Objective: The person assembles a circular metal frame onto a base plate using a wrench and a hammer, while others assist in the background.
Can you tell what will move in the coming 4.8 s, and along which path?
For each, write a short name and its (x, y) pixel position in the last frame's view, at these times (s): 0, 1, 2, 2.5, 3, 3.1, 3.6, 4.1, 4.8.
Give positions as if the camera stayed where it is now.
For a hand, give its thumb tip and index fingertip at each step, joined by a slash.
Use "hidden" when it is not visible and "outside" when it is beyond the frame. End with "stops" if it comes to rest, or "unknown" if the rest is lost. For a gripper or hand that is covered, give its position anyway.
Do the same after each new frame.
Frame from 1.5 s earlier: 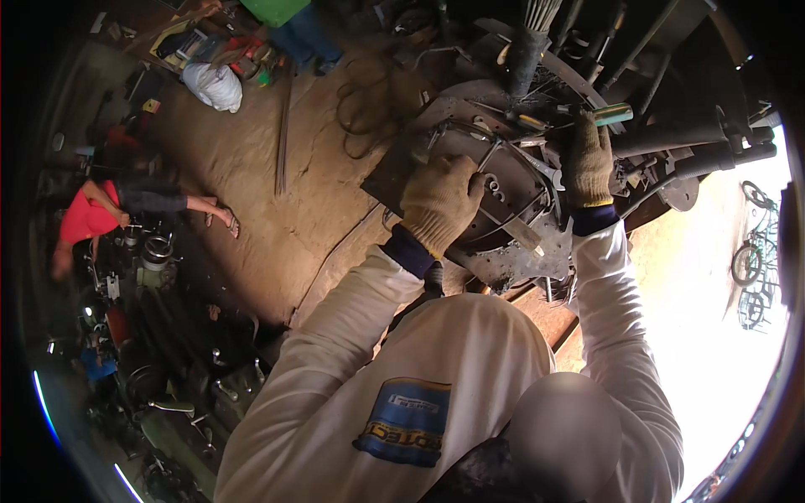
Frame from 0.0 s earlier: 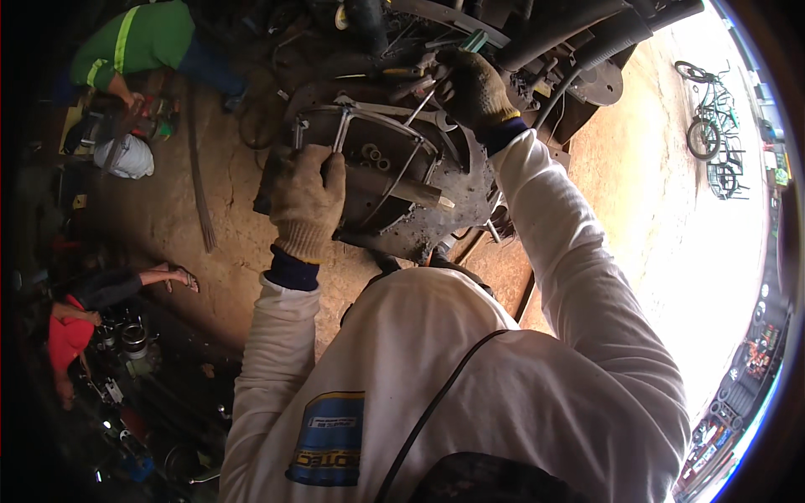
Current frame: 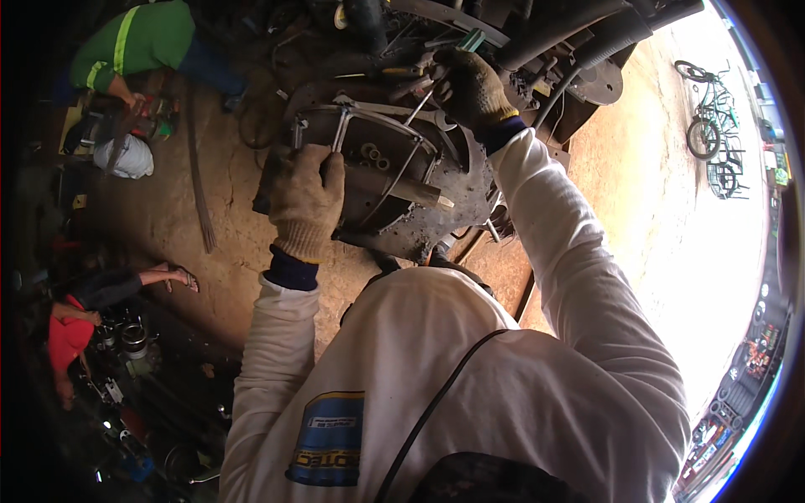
green welding electrode holder: (468, 47) (460, 46) (504, 58) (487, 49) (470, 61) (461, 62) (436, 45) (467, 26) hidden
left hand: (338, 155)/(328, 150) (339, 155)/(329, 155) (354, 149)/(341, 150) (359, 148)/(345, 148) (351, 153)/(338, 151) (349, 154)/(337, 151) (347, 160)/(335, 163) (344, 167)/(332, 164) (344, 177)/(335, 173)
right hand: (439, 74)/(430, 64) (449, 62)/(429, 62) (477, 60)/(455, 57) (450, 68)/(436, 56) (416, 92)/(410, 77) (424, 76)/(408, 72) (397, 71)/(389, 66) (443, 44)/(442, 44) (400, 96)/(413, 79)

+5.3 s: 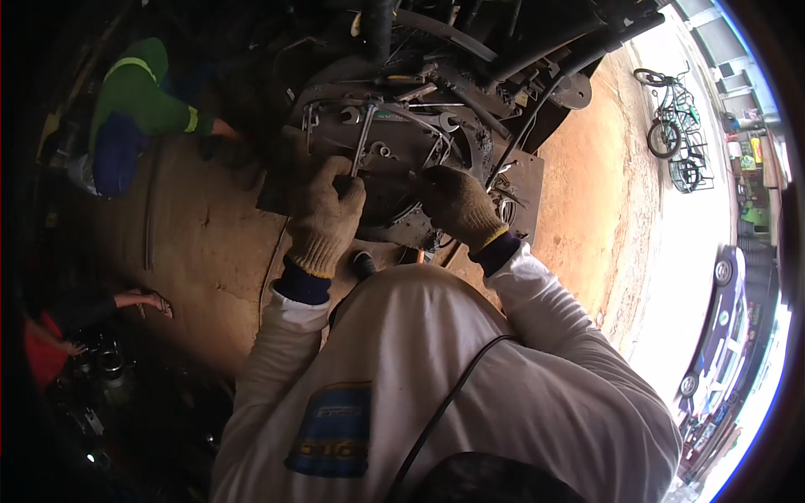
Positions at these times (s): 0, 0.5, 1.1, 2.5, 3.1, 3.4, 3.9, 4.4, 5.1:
round metal wire frame: (375, 161) (374, 163) (366, 158) (386, 159) (389, 157) (389, 153) (422, 176) (450, 186) (433, 171)
left hand: (360, 181)/(349, 170) (366, 179)/(334, 140) (357, 174)/(323, 125) (389, 205)/(380, 133) (393, 197)/(388, 130) (396, 194)/(382, 126) (411, 196)/(396, 121) (399, 182)/(379, 95) (416, 222)/(413, 121)
right hand: (421, 195)/(417, 182) (415, 192)/(409, 182) (422, 188)/(426, 182) (438, 226)/(438, 215) (430, 211)/(426, 200) (431, 211)/(425, 200) (463, 251)/(457, 246) (531, 226)/(522, 209) (517, 230)/(507, 215)

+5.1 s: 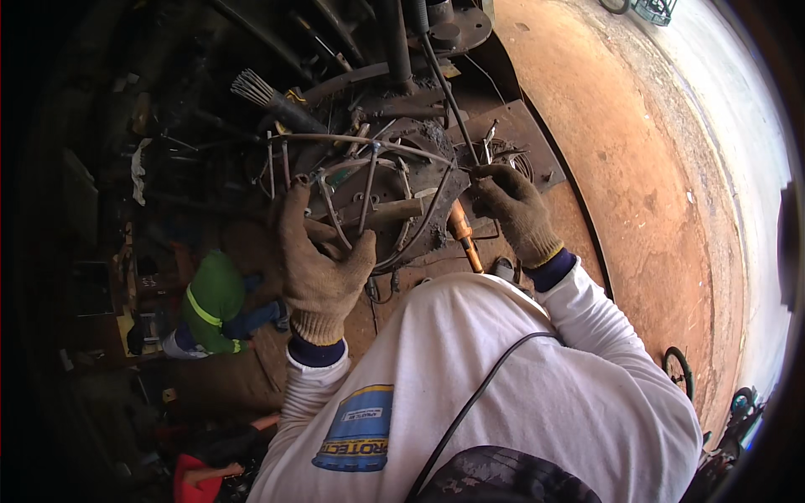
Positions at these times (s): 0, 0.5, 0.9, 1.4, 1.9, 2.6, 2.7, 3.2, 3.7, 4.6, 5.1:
round metal wire frame: (362, 196) (357, 191) (361, 189) (376, 181) (368, 207) (323, 250) (323, 254) (332, 255) (333, 261) (329, 275) (327, 275)
left hand: (368, 240)/(301, 185) (384, 248)/(349, 193) (387, 261)/(383, 209) (388, 249)/(412, 206) (349, 240)/(299, 194) (291, 270)/(267, 252) (295, 276)/(275, 258) (305, 267)/(301, 255) (301, 274)/(291, 265) (302, 289)/(289, 276) (307, 291)/(291, 279)
right hand: (483, 183)/(475, 175) (467, 191)/(461, 182) (457, 200)/(448, 193) (464, 204)/(454, 199) (473, 192)/(471, 165) (375, 217)/(373, 211) (368, 219)/(368, 211) (381, 205)/(387, 190) (383, 147)/(378, 131) (375, 125)/(378, 122) (391, 149)/(343, 139)

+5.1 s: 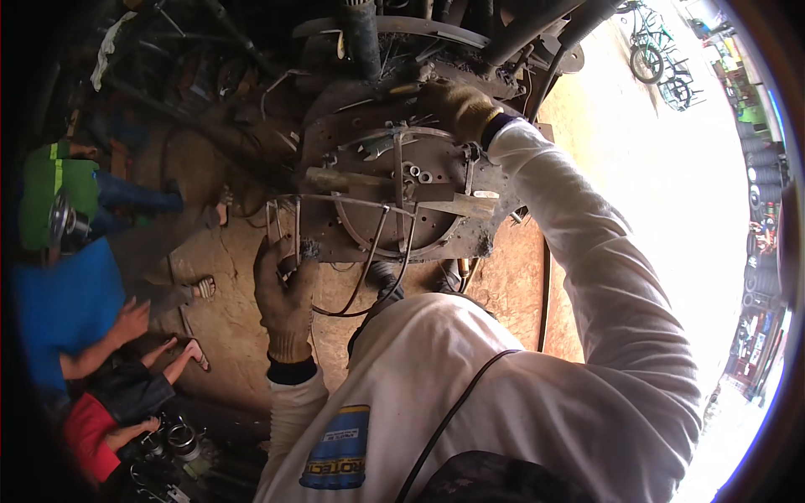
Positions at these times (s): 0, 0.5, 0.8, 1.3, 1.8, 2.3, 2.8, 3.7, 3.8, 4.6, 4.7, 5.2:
round metal wire frame: (342, 249) (348, 250) (347, 253) (343, 258) (346, 242) (337, 271) (343, 264) (358, 268) (357, 269) (354, 252) stops
silver open-end wrench: (448, 126) (448, 126) (448, 126) (448, 126) (448, 126) (448, 126) (448, 126) (430, 106) (422, 103) (409, 93) stops
left hand: (311, 263)/(290, 243) (317, 265)/(297, 244) (319, 271)/(294, 248) (315, 277)/(291, 253) (322, 265)/(297, 243) (309, 283)/(285, 259) (311, 278)/(290, 257) (325, 281)/(304, 260) (325, 280)/(303, 260) (320, 268)/(303, 250) (318, 264)/(301, 247) (324, 266)/(306, 250)
right hand: (443, 124)/(401, 90) (428, 115)/(418, 112) (431, 87)/(427, 84) (409, 73)/(406, 70) (417, 84)/(409, 78) (421, 62)/(416, 52) (470, 107)/(475, 103) (463, 126)/(482, 139) (463, 119)/(472, 123) (530, 160)/(517, 161) (522, 158)/(508, 161) (540, 201)/(507, 195)

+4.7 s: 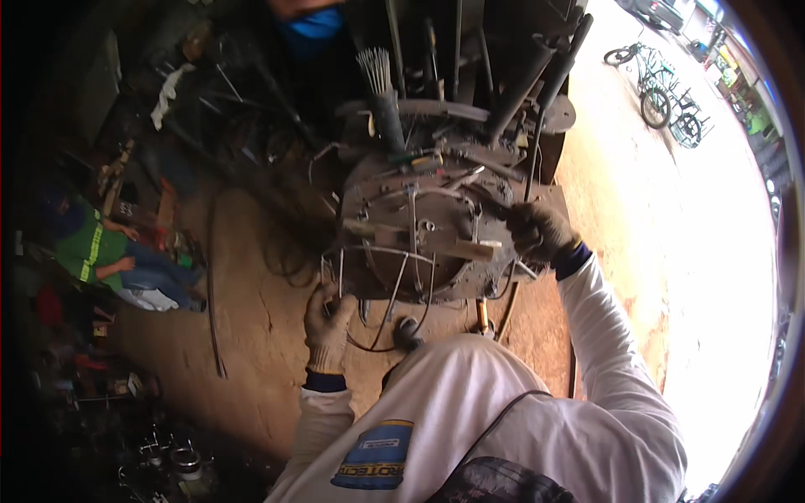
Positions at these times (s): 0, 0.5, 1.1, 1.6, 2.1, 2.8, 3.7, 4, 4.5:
metal chipping hammer: (496, 211) (494, 209) (481, 249) (445, 269) (440, 269) (463, 262) (509, 247) stops
left hand: (348, 299)/(336, 287) (354, 300)/(340, 288) (358, 292)/(344, 281) (360, 288)/(347, 277) (360, 289)/(345, 278) (356, 289)/(345, 279) (349, 305)/(338, 292) (351, 301)/(336, 283) (328, 289)/(326, 274)
right hand: (517, 208)/(506, 212) (526, 235)/(500, 236) (480, 283)/(476, 267) (453, 291)/(454, 274) (451, 293)/(450, 273) (466, 283)/(465, 267) (496, 278)/(492, 272) stops

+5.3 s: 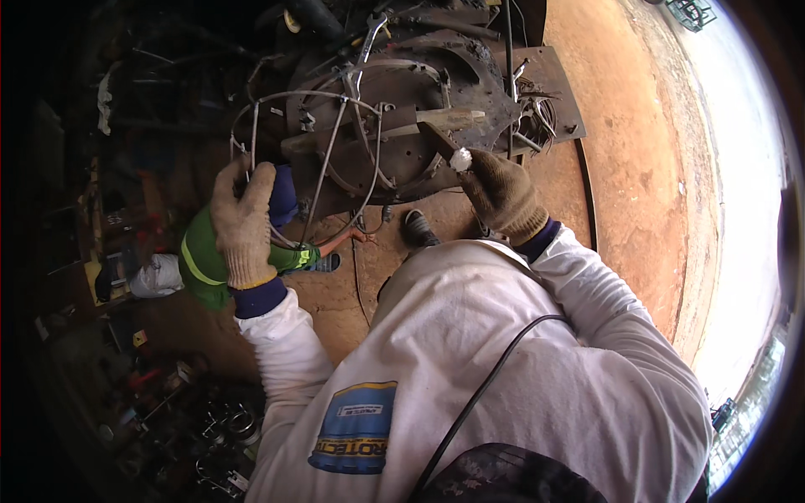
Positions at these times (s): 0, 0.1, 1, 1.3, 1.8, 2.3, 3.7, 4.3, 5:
round metal wire frame: (308, 166) (307, 163) (301, 155) (300, 155) (339, 151) (366, 151) (354, 204) (354, 206) (358, 179)
metal chipping hammer: (445, 147) (436, 149) (398, 139) (395, 139) (523, 121) (511, 114) (437, 122) (425, 131) (487, 110)
left hand: (268, 166)/(250, 162) (265, 159)/(247, 157) (264, 152)/(242, 151) (263, 154)/(239, 150) (339, 209)/(313, 164) (390, 233)/(396, 197) (384, 220)/(389, 181) (388, 227)/(389, 182) (373, 238)/(379, 201)
right hand: (459, 179)/(458, 152) (454, 178)/(450, 149) (431, 163)/(421, 136) (433, 158)/(423, 137) (516, 158)/(511, 142) (508, 156)/(500, 144) (454, 165)/(449, 147) (440, 168)/(437, 149) (490, 152)/(479, 143)

